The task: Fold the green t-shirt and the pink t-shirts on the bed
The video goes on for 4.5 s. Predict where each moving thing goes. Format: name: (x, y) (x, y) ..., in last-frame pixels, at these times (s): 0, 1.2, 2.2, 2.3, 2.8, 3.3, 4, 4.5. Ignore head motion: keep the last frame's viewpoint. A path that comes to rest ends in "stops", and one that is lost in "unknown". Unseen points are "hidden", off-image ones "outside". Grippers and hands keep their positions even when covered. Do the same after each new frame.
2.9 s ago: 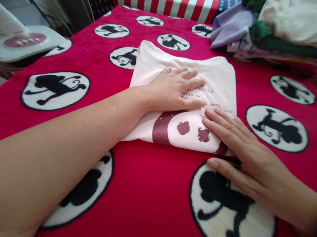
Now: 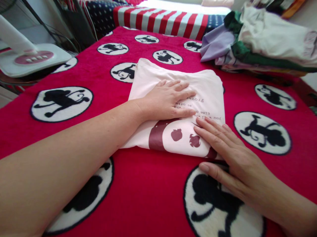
pink printed t-shirt: (177, 107) (177, 107) (177, 107) (177, 107) (177, 107) (180, 107) (200, 96) (195, 117)

